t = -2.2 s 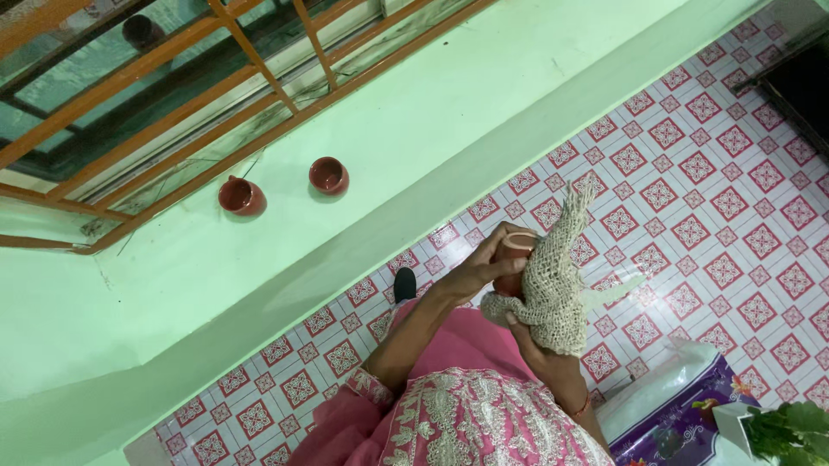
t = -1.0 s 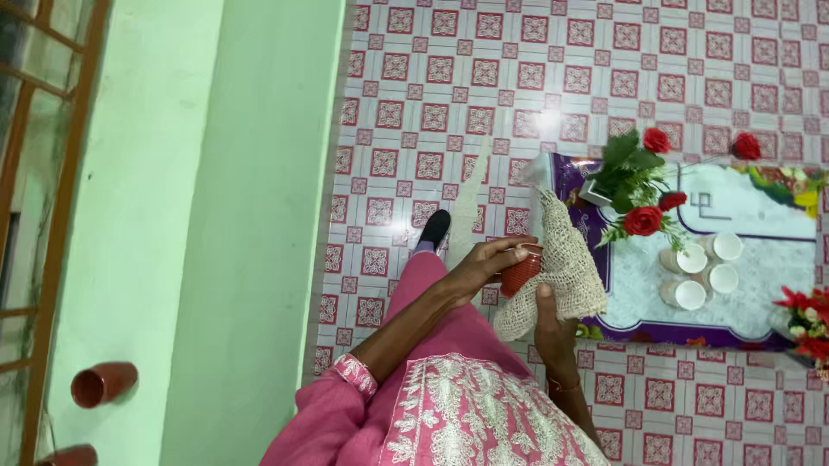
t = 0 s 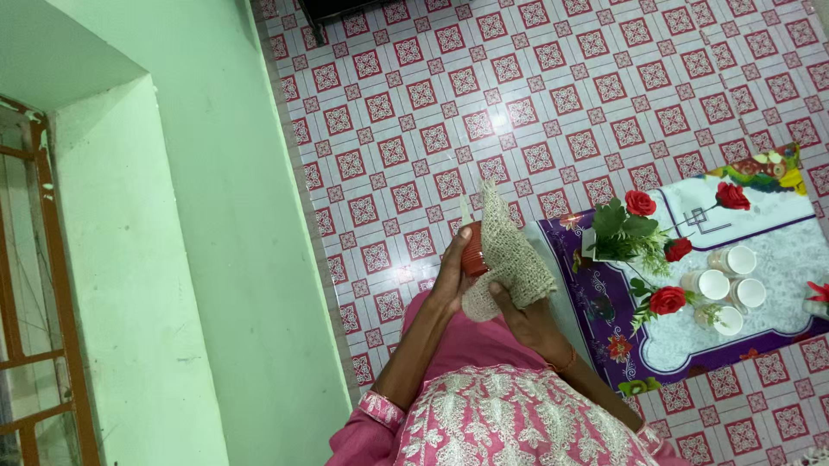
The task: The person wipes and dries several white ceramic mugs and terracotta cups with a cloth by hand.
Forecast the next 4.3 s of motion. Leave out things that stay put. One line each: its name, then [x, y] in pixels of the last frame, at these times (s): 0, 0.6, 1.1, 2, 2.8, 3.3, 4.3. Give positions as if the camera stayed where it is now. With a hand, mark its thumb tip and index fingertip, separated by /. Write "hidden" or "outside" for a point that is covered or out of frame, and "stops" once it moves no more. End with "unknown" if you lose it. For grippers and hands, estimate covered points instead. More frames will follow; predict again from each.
beige knitted cloth: [510, 259] [476, 128] [437, 28] outside [742, 44] [811, 82] [739, 131]
terracotta cup: [474, 250] [442, 132] [418, 71] outside outside [793, 83] [774, 176]
left hand: [466, 233]/[482, 230] [425, 112]/[444, 118] [404, 54]/[435, 57] outside outside/[751, 18] [821, 72]/[781, 108] [787, 187]/[754, 196]
right hand: [494, 283]/[492, 274] [473, 116]/[473, 128] [427, 46]/[429, 13] outside [754, 32]/[747, 49] [795, 59]/[803, 63] [745, 170]/[730, 155]

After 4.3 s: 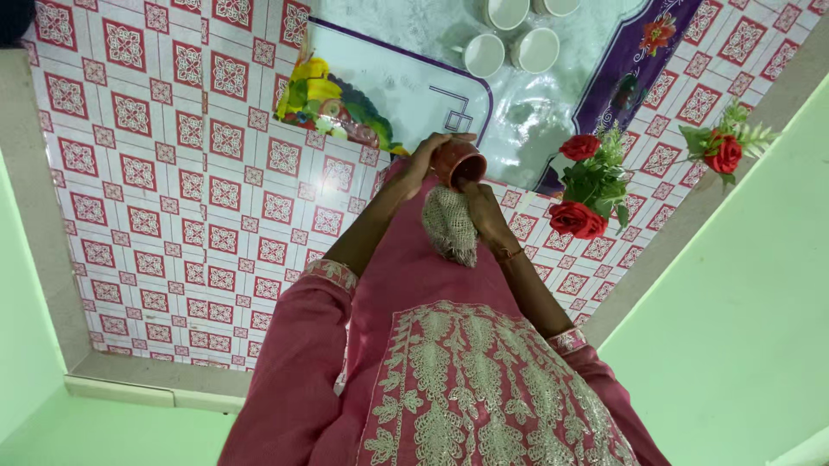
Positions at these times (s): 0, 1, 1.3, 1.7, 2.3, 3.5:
beige knitted cloth: [448, 224] [498, 142] [477, 197] [510, 244] [625, 360] outside
terracotta cup: [459, 163] [507, 87] [509, 88] [509, 88] [509, 88] hidden
left hand: [446, 137]/[468, 142] [471, 56]/[460, 64] [414, 104]/[397, 116] [490, 168]/[475, 171] [670, 328]/[649, 320] outside
right hand: [466, 180]/[458, 198] [510, 101]/[510, 125] [490, 166]/[484, 186] [517, 220]/[513, 234] [638, 353]/[624, 354] outside

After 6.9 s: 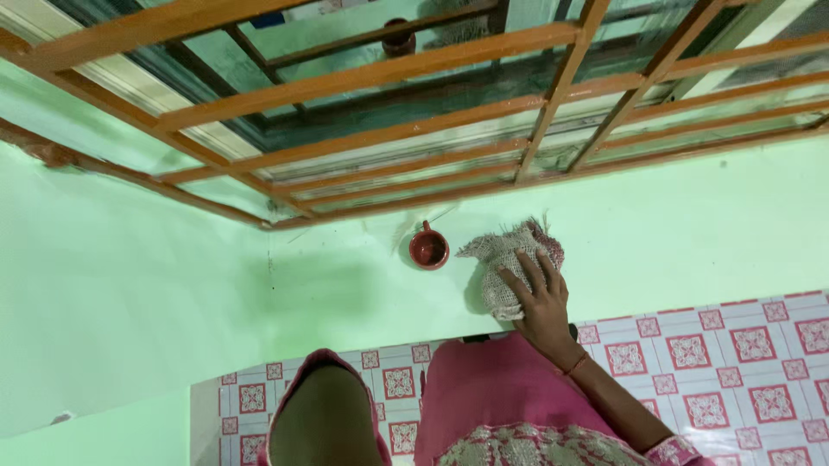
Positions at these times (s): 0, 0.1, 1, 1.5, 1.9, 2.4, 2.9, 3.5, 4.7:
beige knitted cloth: [508, 263] [505, 259] [541, 245] [534, 273] [545, 319] [578, 328] outside outside outside
terracotta cup: [549, 249] [545, 243] [545, 278] [489, 294] [495, 309] [531, 332] [664, 433] outside outside
left hand: outside outside [500, 288]/[482, 252] [519, 309]/[486, 269] [500, 303]/[489, 281] [538, 286]/[536, 279] [695, 402]/[691, 413] outside outside
right hand: [496, 307]/[500, 267] [498, 306]/[500, 268] [569, 267]/[554, 258] [528, 291]/[524, 292] [519, 345]/[512, 296] [536, 370]/[529, 354] [697, 447]/[647, 397] outside outside

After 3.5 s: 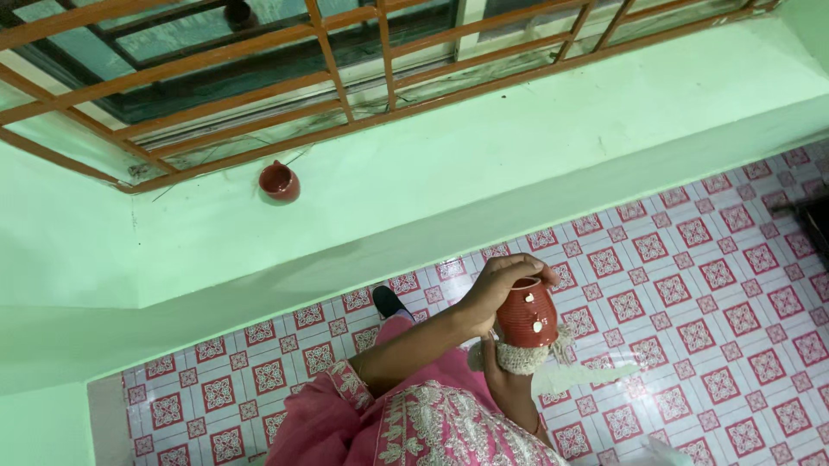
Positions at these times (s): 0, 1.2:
beige knitted cloth: [525, 355] [750, 373]
terracotta cup: [527, 312] [788, 343]
left hand: [539, 264]/[549, 278] outside/[828, 328]
right hand: [487, 341]/[495, 327] [711, 334]/[749, 330]

